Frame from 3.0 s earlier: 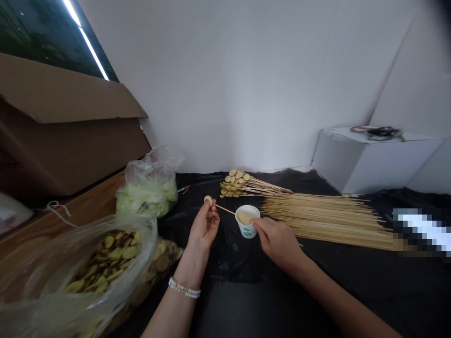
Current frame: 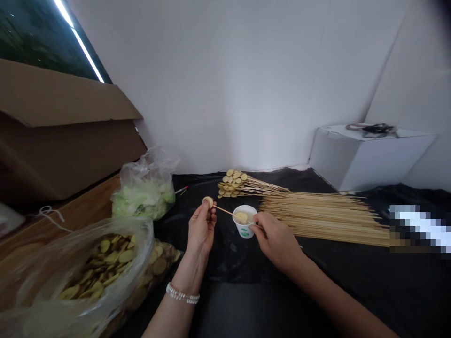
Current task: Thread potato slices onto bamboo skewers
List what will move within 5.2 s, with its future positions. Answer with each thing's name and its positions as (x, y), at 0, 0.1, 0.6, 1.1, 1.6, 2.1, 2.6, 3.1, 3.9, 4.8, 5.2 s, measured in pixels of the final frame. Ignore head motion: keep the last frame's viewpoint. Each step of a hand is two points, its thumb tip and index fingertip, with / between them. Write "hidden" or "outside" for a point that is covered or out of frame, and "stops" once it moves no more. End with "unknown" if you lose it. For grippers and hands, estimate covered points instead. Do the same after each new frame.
left hand: (208, 201)/(211, 201) (206, 202)/(209, 201) (209, 202)/(211, 202) (212, 202)/(214, 203) (214, 203)/(217, 203) (216, 203)/(218, 203) (215, 202)/(218, 202) (211, 203)/(216, 201) (211, 202)/(214, 200) (212, 202)/(217, 201) (216, 203)/(220, 203)
right hand: (253, 225)/(254, 226) (255, 225)/(255, 230) (256, 226)/(255, 234) (254, 228)/(254, 236) (254, 228)/(253, 235) (253, 229)/(251, 236) (254, 227)/(254, 232) (255, 225)/(255, 232) (252, 227)/(252, 232) (254, 227)/(253, 233) (254, 229)/(253, 237)

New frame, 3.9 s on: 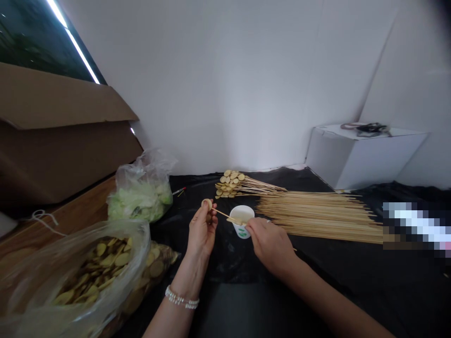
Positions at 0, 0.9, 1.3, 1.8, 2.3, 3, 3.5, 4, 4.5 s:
round potato slice: (207, 204) (209, 204) (212, 205) (213, 204) (208, 204) (210, 205) (212, 204) (215, 206) (218, 206)
left hand: (208, 203)/(211, 201) (209, 203)/(213, 202) (213, 204)/(217, 203) (212, 202)/(218, 202) (203, 201)/(207, 201) (210, 203)/(214, 202) (213, 203)/(216, 203) (216, 204)/(220, 205) (219, 205)/(223, 206)
right hand: (249, 227)/(249, 233) (251, 227)/(250, 233) (251, 229)/(250, 237) (248, 228)/(250, 241) (250, 226)/(251, 231) (250, 229)/(250, 238) (247, 232)/(248, 243) (247, 229)/(247, 234) (248, 229)/(246, 243)

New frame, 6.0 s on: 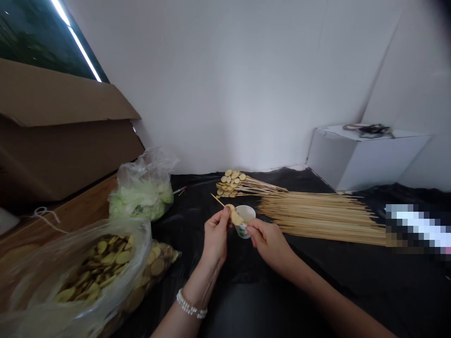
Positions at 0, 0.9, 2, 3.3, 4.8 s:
left hand: (231, 209)/(236, 211) (232, 209)/(236, 205) (230, 208)/(234, 208) (229, 207)/(231, 207) (220, 221)/(219, 200)
right hand: (250, 228)/(250, 240) (248, 227)/(246, 236) (251, 233)/(244, 234) stops

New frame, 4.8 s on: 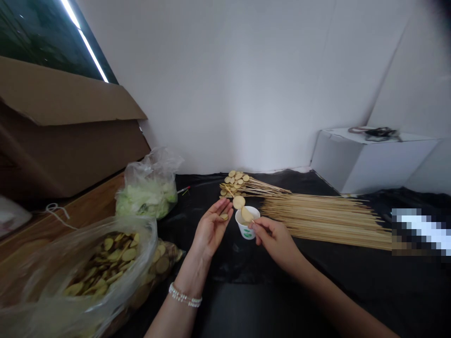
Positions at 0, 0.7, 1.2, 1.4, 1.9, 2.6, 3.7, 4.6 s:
bamboo skewer with potato slice: (249, 218) (248, 221) (250, 218) (249, 220) (256, 212) (257, 210) (257, 211) (251, 215)
round potato slice: (239, 202) (236, 206) (236, 201) (233, 204) (244, 195) (246, 193) (246, 195) (238, 200)
small potato slice: (224, 217) (221, 222) (237, 224) (241, 226) (247, 224) hidden (240, 216) (231, 208)
small potato slice: hidden (219, 208) (229, 215) (233, 216) (241, 222) hidden (231, 219) hidden
left hand: (225, 221)/(224, 200) (219, 207)/(221, 202) (230, 212)/(232, 211) (236, 212)/(246, 206) (236, 211)/(242, 212) (253, 221)/(252, 220) (244, 221)/(242, 208) (232, 209)/(231, 207)
right hand: (252, 225)/(248, 231) (251, 228)/(249, 237) (247, 233)/(245, 229) (247, 235)/(243, 226) (253, 223)/(249, 225) (254, 221)/(251, 222) (255, 218)/(250, 222) (252, 222)/(251, 227)

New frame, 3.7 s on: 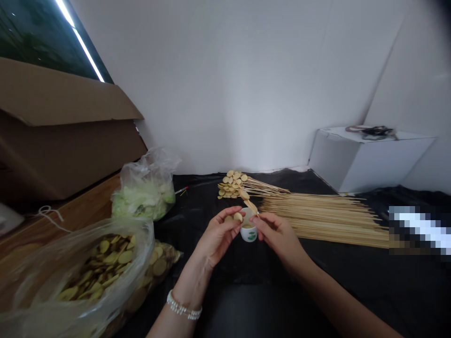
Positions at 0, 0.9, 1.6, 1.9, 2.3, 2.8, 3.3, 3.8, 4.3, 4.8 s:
bamboo skewer with potato slice: (254, 211) (249, 215) (244, 226) stops
round potato slice: (244, 195) (236, 201) (228, 217) stops
small potato slice: (238, 217) (229, 208) (208, 203) (208, 203) (208, 203) (206, 203) (206, 203) stops
left hand: (242, 222)/(240, 208) (230, 209)/(229, 207) (207, 204)/(208, 201) (207, 204)/(208, 200) (206, 204)/(207, 200) (205, 203)/(205, 201) (206, 203)/(206, 201) (206, 203)/(206, 201) (209, 202)/(207, 200) (209, 202)/(210, 200)
right hand: (253, 219)/(248, 222) (249, 222)/(249, 227) (249, 232)/(246, 243) (249, 232)/(246, 243) (249, 232)/(246, 244) (249, 232)/(246, 243) (249, 232)/(245, 241) (250, 233)/(247, 244) (250, 234)/(249, 247) (250, 233)/(250, 247)

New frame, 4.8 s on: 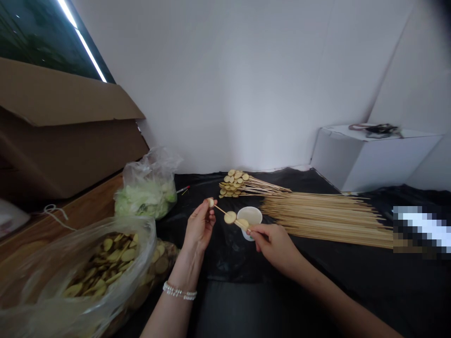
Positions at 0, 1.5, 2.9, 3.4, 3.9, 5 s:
small potato slice: (211, 202) (212, 202) (215, 203) (214, 204) (216, 203) (224, 206)
left hand: (210, 201)/(211, 199) (215, 201)/(216, 202) (219, 203)/(221, 204) (218, 202)/(219, 204) (220, 204)/(221, 204) (228, 206)/(229, 208)
right hand: (251, 232)/(251, 246) (252, 236)/(252, 250) (250, 238)/(251, 251) (262, 231)/(254, 233) (252, 234)/(251, 246) (254, 229)/(251, 239)

